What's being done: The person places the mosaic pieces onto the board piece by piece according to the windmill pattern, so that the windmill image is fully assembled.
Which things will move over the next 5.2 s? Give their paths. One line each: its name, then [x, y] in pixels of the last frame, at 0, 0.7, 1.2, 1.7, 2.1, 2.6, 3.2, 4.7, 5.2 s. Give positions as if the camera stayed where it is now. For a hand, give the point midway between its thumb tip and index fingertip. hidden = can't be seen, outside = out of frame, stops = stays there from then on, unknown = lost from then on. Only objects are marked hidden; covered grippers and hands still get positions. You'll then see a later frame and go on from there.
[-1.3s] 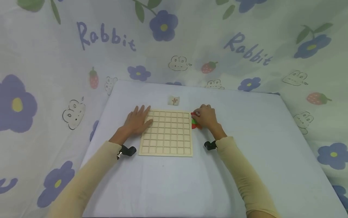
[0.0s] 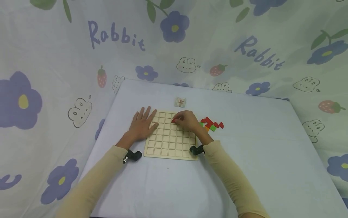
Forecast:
red quarter-circle tile: [203, 121] [203, 121] [204, 121] [205, 121] [206, 121] [207, 121] [191, 121] [173, 126] [174, 125]
right hand: [171, 120] [174, 119] [189, 119] [200, 122] [203, 123] [203, 124] [187, 122] [168, 126] [169, 127]

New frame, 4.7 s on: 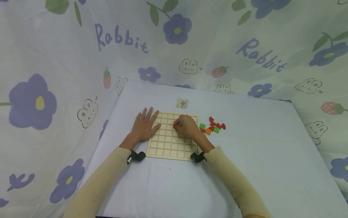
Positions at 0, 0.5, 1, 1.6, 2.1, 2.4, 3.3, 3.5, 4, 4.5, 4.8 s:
red quarter-circle tile: [212, 120] [212, 120] [212, 120] [212, 120] hidden hidden [207, 117] [197, 121] [184, 127] stops
right hand: [170, 127] [171, 128] [171, 126] [170, 124] [189, 122] [200, 122] [203, 117] [194, 120] [181, 126] [178, 129] [181, 127]

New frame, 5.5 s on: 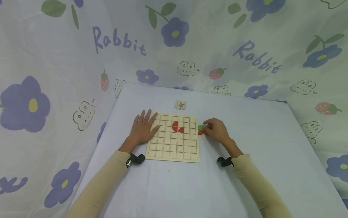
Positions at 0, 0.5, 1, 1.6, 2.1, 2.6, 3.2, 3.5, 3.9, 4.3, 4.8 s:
red quarter-circle tile: [201, 133] [201, 133] [201, 133] [202, 127] [192, 127] [187, 130] stops
right hand: [201, 127] [198, 134] [198, 136] [196, 130] [189, 128] [183, 131] [184, 131] [191, 129] [202, 130] [206, 132] [210, 135]

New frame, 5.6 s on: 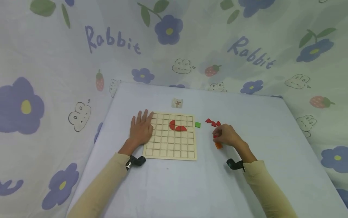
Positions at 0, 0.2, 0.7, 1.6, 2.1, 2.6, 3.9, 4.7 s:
red quarter-circle tile: [215, 136] [211, 133] [190, 130] [179, 133] stops
red quarter-circle tile: [214, 124] [214, 124] [214, 124] [214, 124] [214, 124] [214, 124] [192, 133] [177, 140]
right hand: [211, 139] [206, 136] [186, 132] [175, 134] [175, 138] [191, 133] [189, 133] [175, 142]

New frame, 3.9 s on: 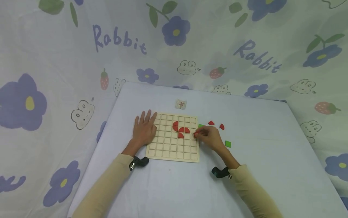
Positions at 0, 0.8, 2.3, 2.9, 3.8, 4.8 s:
red quarter-circle tile: [196, 134] [181, 142] stops
red quarter-circle tile: [212, 123] [212, 123] [212, 123] [212, 123] [211, 122] [200, 125]
right hand: [193, 135] [178, 143] [178, 144] [191, 133] [210, 124] [198, 125]

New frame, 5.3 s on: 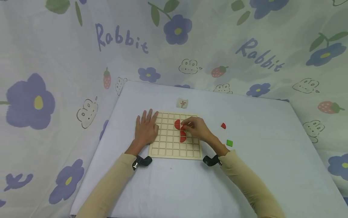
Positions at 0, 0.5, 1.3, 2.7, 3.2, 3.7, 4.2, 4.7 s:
red quarter-circle tile: [182, 126] [177, 130] stops
right hand: [180, 126] [174, 128] [173, 131] [172, 135] [174, 136] [186, 133] [213, 123] [219, 125]

